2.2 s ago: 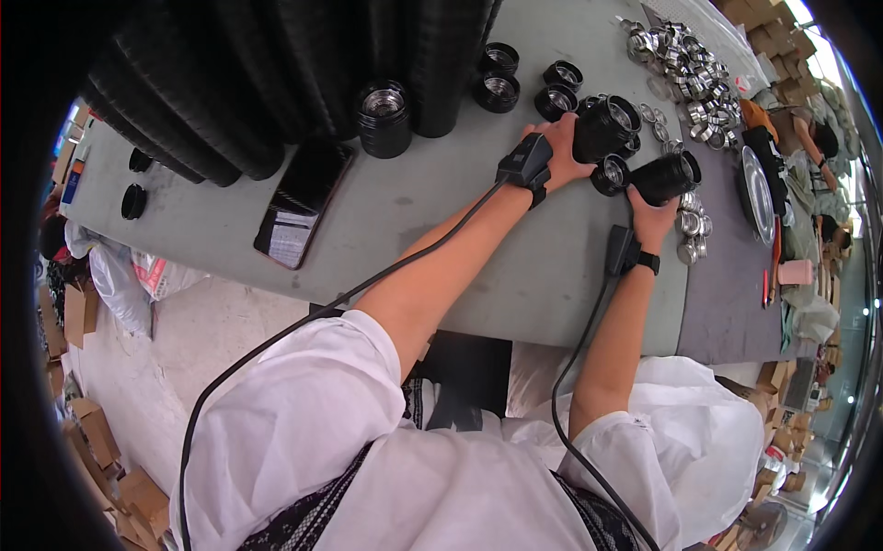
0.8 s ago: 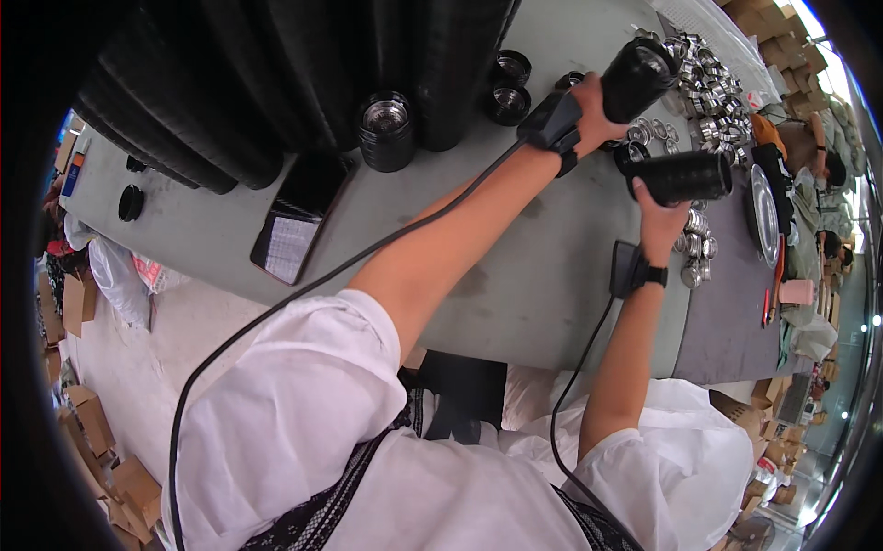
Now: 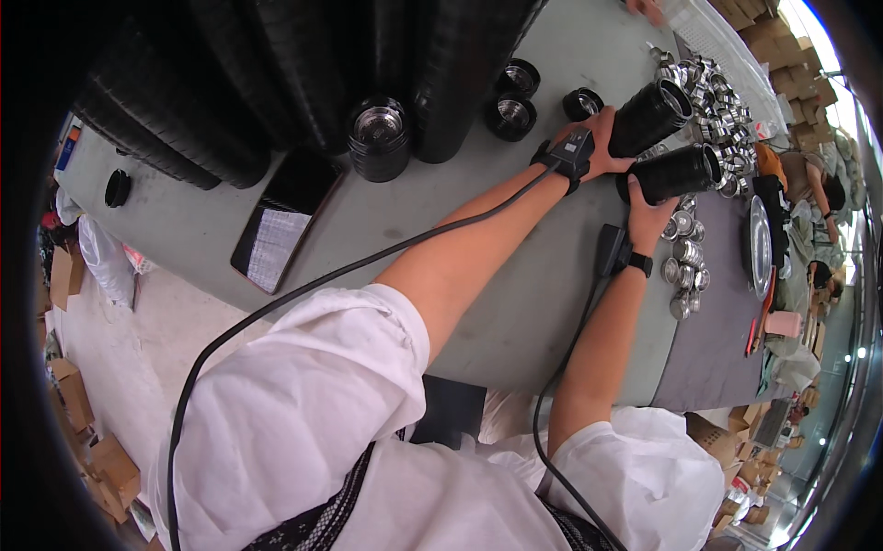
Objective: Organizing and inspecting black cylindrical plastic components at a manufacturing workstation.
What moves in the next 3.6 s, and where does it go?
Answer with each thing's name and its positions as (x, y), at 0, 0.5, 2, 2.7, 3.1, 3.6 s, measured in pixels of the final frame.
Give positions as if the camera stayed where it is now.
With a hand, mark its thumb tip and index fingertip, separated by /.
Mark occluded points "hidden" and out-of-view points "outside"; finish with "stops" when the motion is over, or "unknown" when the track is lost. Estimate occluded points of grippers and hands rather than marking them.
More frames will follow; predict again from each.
stack of black lids: (648, 117) (656, 127) (618, 117) (570, 69) (594, 105) (605, 132)
tall stack of black lids: (675, 174) (681, 182) (665, 170) (659, 168) (663, 170) (661, 98)
left hand: (631, 165)/(611, 125) (636, 172)/(622, 126) (602, 174)/(581, 115) (558, 115)/(523, 67) (582, 151)/(550, 101) (584, 177)/(557, 125)
right hand: (631, 178)/(666, 177) (640, 182)/(667, 183) (624, 181)/(662, 177) (620, 181)/(652, 177) (624, 181)/(656, 176) (617, 123)/(640, 113)

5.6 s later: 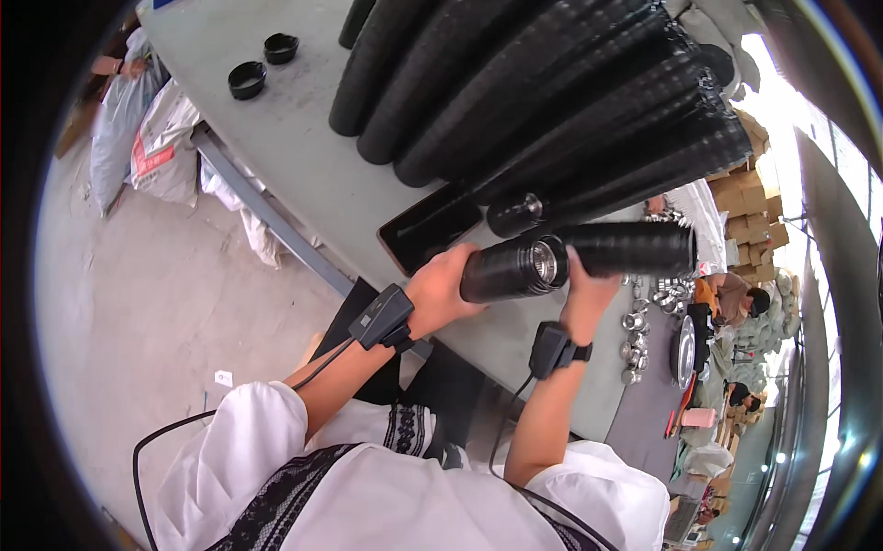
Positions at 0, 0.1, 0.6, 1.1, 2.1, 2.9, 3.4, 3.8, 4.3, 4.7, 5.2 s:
tall stack of black lids: (624, 249) (620, 216) (585, 186) (549, 172) hidden hidden hidden hidden hidden hidden hidden
left hand: (485, 306)/(479, 249) (479, 306)/(471, 250) (475, 309)/(466, 251) (476, 305)/(469, 252) (494, 323)/(485, 247) (324, 346)/(317, 327) (212, 413)/(205, 406) (217, 391)/(212, 385) (174, 378)/(171, 375) (159, 413)/(159, 411) (167, 342)/(169, 348)
right hand: (560, 257)/(593, 248) (558, 221)/(590, 211) (533, 209)/(569, 194) (575, 232)/(634, 204) (464, 316)/(502, 299) (520, 316)/(534, 308) (320, 302)/(316, 293) (245, 251)/(245, 247) (225, 250)/(228, 248) (212, 216)/(215, 215) (202, 208)/(208, 206)

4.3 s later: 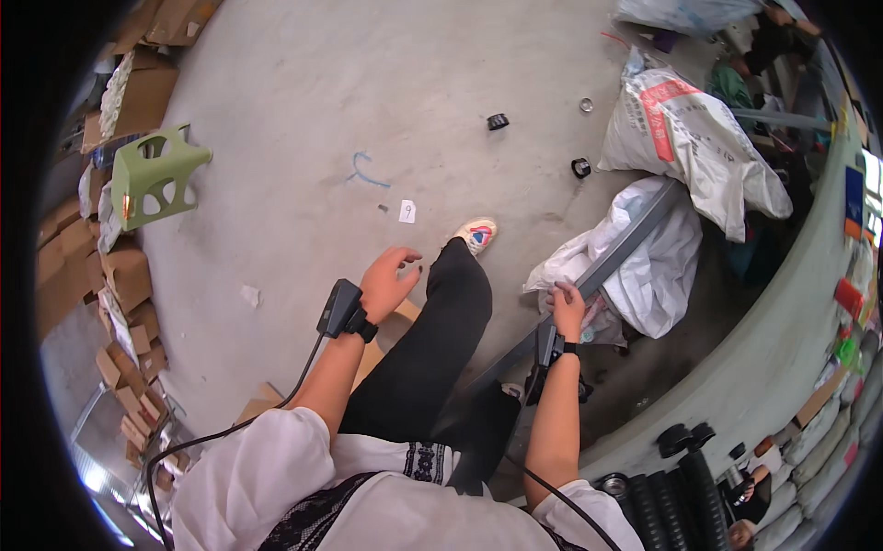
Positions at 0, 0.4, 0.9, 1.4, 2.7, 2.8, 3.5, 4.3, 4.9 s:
black plastic lid: (497, 121) (497, 121) (497, 121) (497, 121) (545, 106) (548, 104) (726, 205) (577, 507) (507, 482)
black lid with white center: (581, 168) (581, 168) (581, 168) (582, 171) (583, 125) (586, 126) (606, 262) (575, 547) (504, 518)
metal strainer insert: (586, 105) (586, 105) (586, 105) (586, 105) (592, 119) (595, 121) (756, 269) (570, 514) (515, 479)
left hand: (415, 270)/(417, 257) (368, 255)/(369, 242) (454, 229)/(447, 221) (510, 142)/(500, 118) (550, 95)/(553, 94) (560, 88)/(565, 91) (780, 233)/(765, 219) (575, 524)/(597, 511) (500, 498)/(514, 490)
right hand: (553, 289)/(555, 283) (589, 289)/(590, 284) (601, 232)/(603, 230) (580, 183)/(597, 173) (586, 118)/(589, 112) (590, 120)/(592, 113) (769, 299)/(790, 268) (569, 540)/(600, 535) (501, 511)/(511, 506)

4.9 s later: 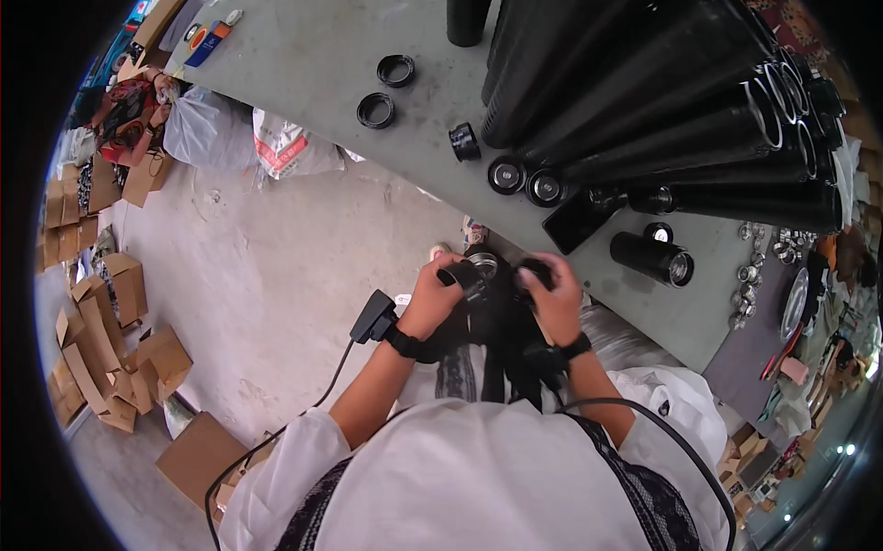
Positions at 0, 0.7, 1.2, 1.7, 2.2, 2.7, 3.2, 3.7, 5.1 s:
black plastic lid: (465, 278) (388, 250) (595, 297) (620, 317) (618, 304) (613, 302) (611, 300) (613, 295) (597, 282)
black lid with white center: (535, 274) (674, 284) (667, 277) stops
metal strainer insert: (481, 263) (400, 232) (606, 276) (635, 288) (637, 291) (619, 288) hidden hidden (600, 270)
short stack of black lids: (464, 142) (464, 142) (464, 142) (464, 142) (464, 142) (464, 142) (464, 142) (464, 142) (499, 158)
left hand: (472, 290)/(474, 271) (392, 245)/(391, 226) (587, 289)/(599, 269) (617, 297)/(635, 292) (608, 307)/(622, 276) (614, 302)/(618, 275) (620, 302)/(624, 273) (620, 292)/(625, 268) (515, 176)/(485, 141)
right hand: (525, 277)/(536, 259) (686, 286)/(688, 284) (683, 302)/(689, 289) (635, 296)/(637, 284) (635, 303)/(642, 296) (615, 317)/(618, 295) (615, 312)/(625, 296) (621, 296)/(635, 282) (595, 284)/(592, 279)

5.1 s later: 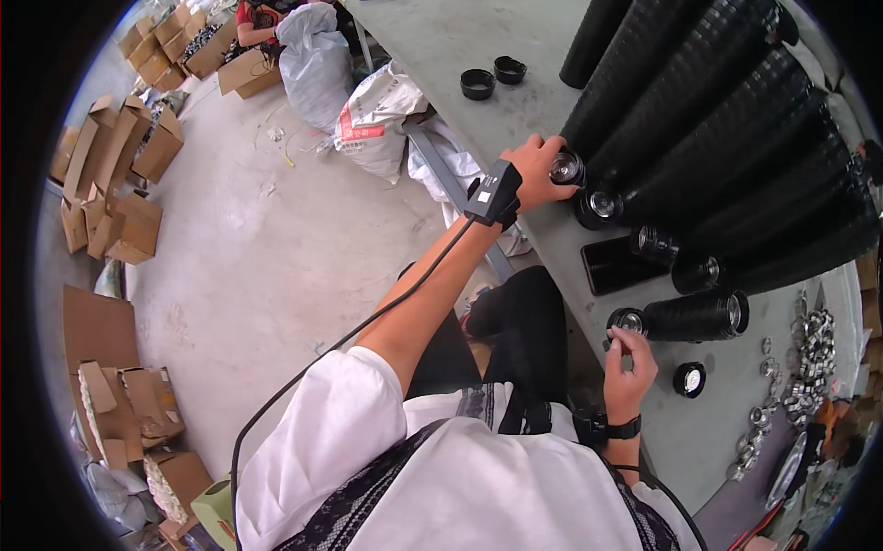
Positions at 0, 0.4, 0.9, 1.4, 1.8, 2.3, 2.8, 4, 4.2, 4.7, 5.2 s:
short stack of black lids: (564, 168) (570, 176) (626, 319) (623, 327) (623, 327) (623, 327) (623, 327) (623, 327) (623, 327) hidden hidden
short stack of black lids: (561, 180) (561, 180) (561, 180) (561, 180) (557, 171) (605, 270) (651, 335) (641, 327) (641, 327) hidden hidden
short stack of black lids: (599, 205) (599, 205) (599, 205) (599, 205) (599, 205) (599, 205) (599, 205) (599, 203) (614, 222) hidden hidden
left hand: (572, 190)/(559, 145) (579, 200)/(573, 142) (622, 344)/(655, 287) (613, 282)/(610, 211) (558, 197)/(554, 151) (608, 274)/(604, 266) (631, 323)/(626, 339) (602, 231)/(587, 182) (612, 245)/(606, 194) (663, 329)/(676, 330) (641, 345)/(660, 340)
right hand: (617, 343)/(617, 331) (623, 344)/(622, 332) (662, 368)/(666, 361) (664, 373)/(668, 365) (662, 372)/(666, 363) (653, 367)/(667, 354) (625, 350)/(675, 322) (637, 365)/(662, 347) (641, 367)/(664, 352) (631, 361)/(660, 345) (625, 355)/(655, 344)

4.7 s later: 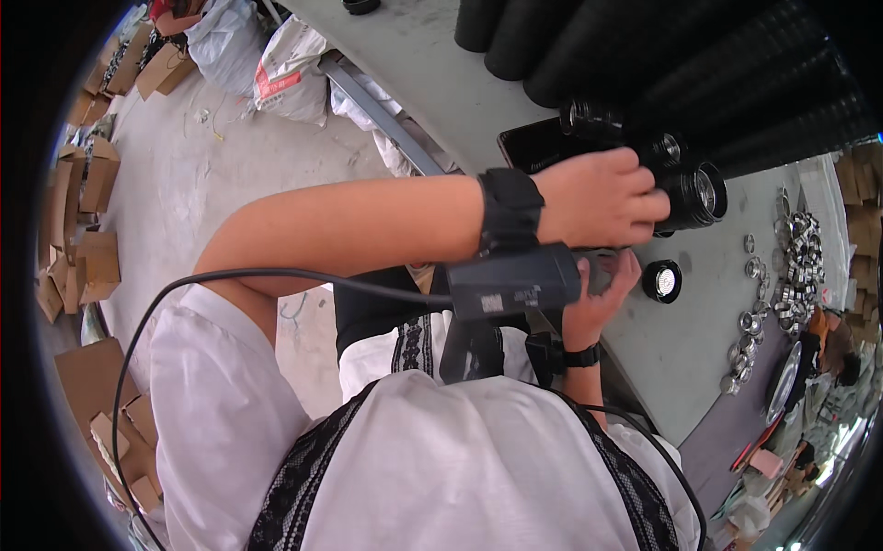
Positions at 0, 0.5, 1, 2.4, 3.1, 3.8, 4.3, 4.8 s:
short stack of black lids: (592, 118) (592, 118) (592, 118) (596, 126) (606, 213) (653, 219) stops
left hand: (616, 220)/(633, 219) (593, 241)/(616, 234) (600, 269)/(631, 256) (594, 149)/(594, 91) (598, 260)/(613, 143) (642, 212)/(637, 178) (628, 210)/(634, 183) (621, 203)/(636, 187)
right hand: (587, 263)/(620, 241) (578, 256)/(613, 241) (586, 258)/(610, 248) (577, 263)/(608, 234) (602, 252)/(654, 196) (626, 246)/(691, 202) (627, 251)/(701, 207) (622, 250)/(718, 206)

